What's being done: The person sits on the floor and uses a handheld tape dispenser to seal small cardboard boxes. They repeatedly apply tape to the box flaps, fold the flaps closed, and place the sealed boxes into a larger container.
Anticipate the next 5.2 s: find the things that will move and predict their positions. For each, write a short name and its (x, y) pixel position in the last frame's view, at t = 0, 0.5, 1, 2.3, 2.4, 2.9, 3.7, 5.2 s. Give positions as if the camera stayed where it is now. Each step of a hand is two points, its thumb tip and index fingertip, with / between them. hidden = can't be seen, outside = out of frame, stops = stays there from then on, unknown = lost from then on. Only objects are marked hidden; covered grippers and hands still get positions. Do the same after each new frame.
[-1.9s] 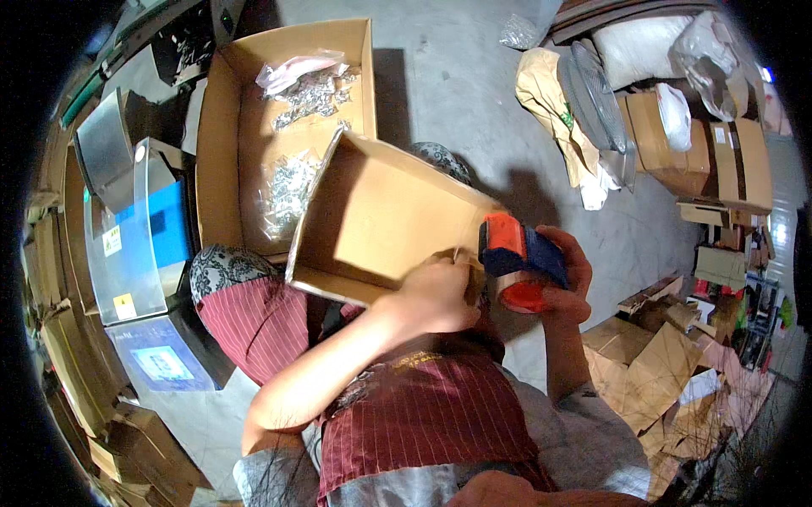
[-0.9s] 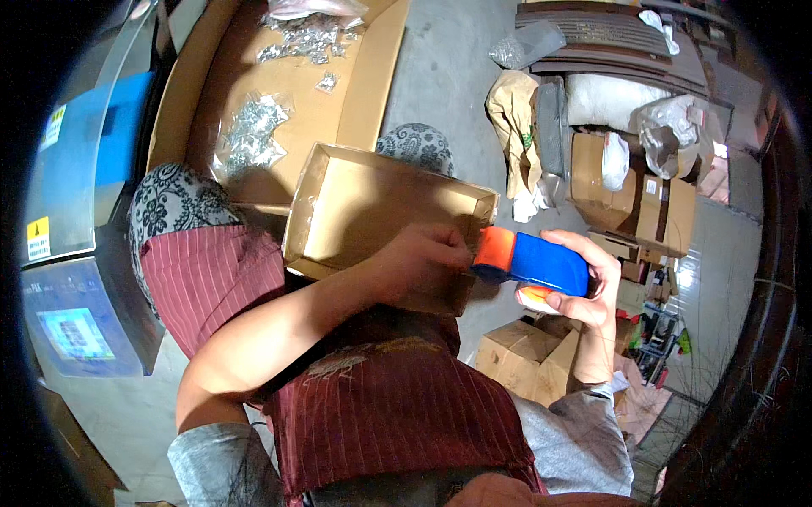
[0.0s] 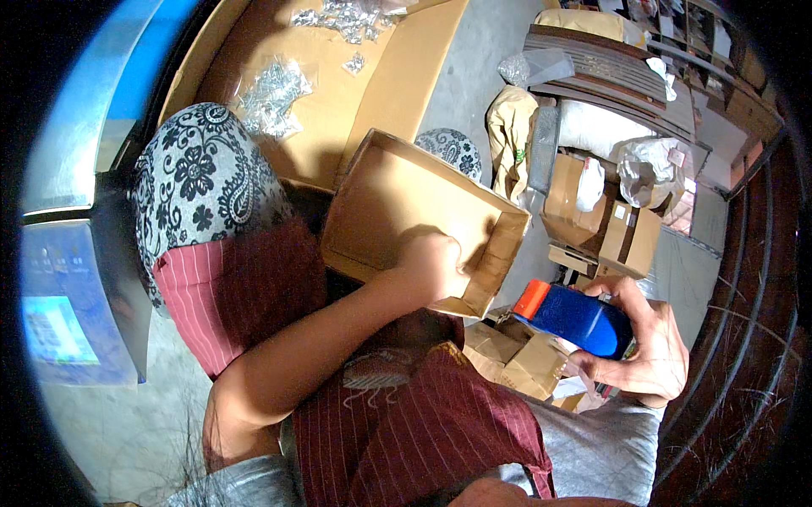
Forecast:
small open cardboard box with yellow and black exterior: (422, 224) (427, 231) (428, 233) (415, 237) (416, 235) (518, 222) (425, 212) (577, 189)
blue and orange tape dispenser: (574, 321) (569, 326) (563, 332) (556, 330) (555, 332) (572, 296) (526, 285) (586, 208)
left hand: (459, 269)/(450, 270) (466, 279)/(456, 277) (462, 282)/(459, 271) (450, 325)/(435, 307) (449, 323)/(435, 305) (512, 282)/(523, 249) (455, 264)/(415, 268) (559, 287)/(548, 238)
right hand: (583, 361)/(601, 293) (574, 368)/(597, 300) (565, 365)/(587, 307) (564, 358)/(570, 311) (563, 360)/(569, 312) (564, 330)/(586, 294) (525, 306)/(529, 272) (558, 237)/(588, 191)

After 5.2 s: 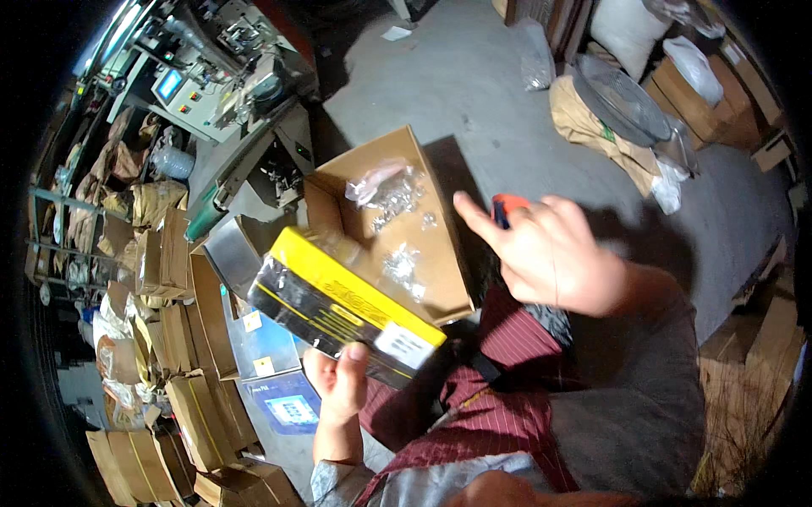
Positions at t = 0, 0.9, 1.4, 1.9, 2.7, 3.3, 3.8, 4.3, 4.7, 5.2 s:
small open cardboard box with yellow and black exterior: (349, 304) (148, 322) (271, 471) outside hidden hidden hidden hidden hidden hidden
blue and orange tape dispenser: (510, 213) (169, 311) (511, 460) hidden hidden hidden hidden hidden hidden hidden
left hand: (355, 353)/(354, 333) (118, 378)/(139, 336) outside unknown
right hand: (512, 264)/(473, 216) (198, 361)/(117, 304) outside/(445, 494) outside unknown

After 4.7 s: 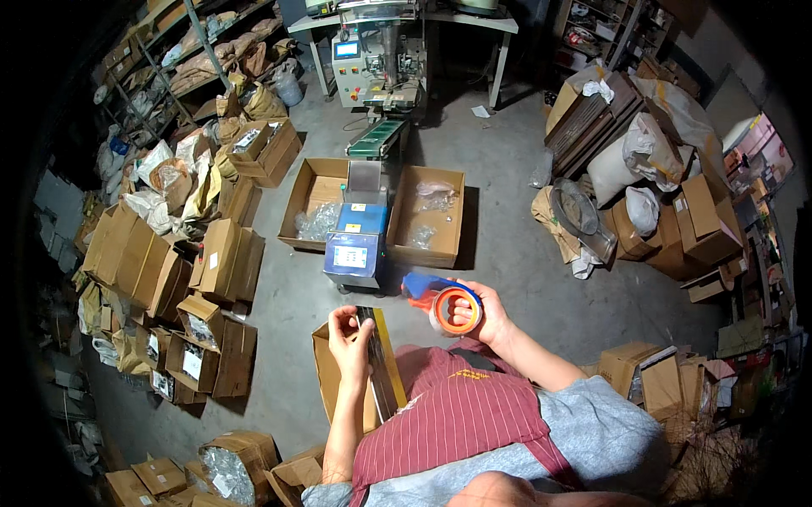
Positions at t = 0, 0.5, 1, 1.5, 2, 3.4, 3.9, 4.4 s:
small open cardboard box with yellow and black exterior: (359, 370) (354, 374) (348, 331) (346, 243) (360, 237) (359, 233) (368, 238) (374, 241)
blue and orange tape dispenser: (444, 302) (442, 294) (412, 284) (402, 204) (403, 210) (381, 201) (381, 192) (383, 194)
left hand: (368, 321)/(353, 310) (368, 332)/(356, 322) (361, 300)/(357, 287) (376, 240)/(377, 225) (385, 229)/(382, 215) (380, 217)/(379, 218) (377, 220)/(378, 223) (386, 217)/(383, 218)
right hand: (462, 278)/(447, 279) (469, 269)/(441, 282) (427, 274)/(429, 279) (411, 205)/(407, 204) (406, 211)/(409, 207) (389, 200)/(379, 193) (389, 192)/(378, 184) (390, 194)/(381, 186)

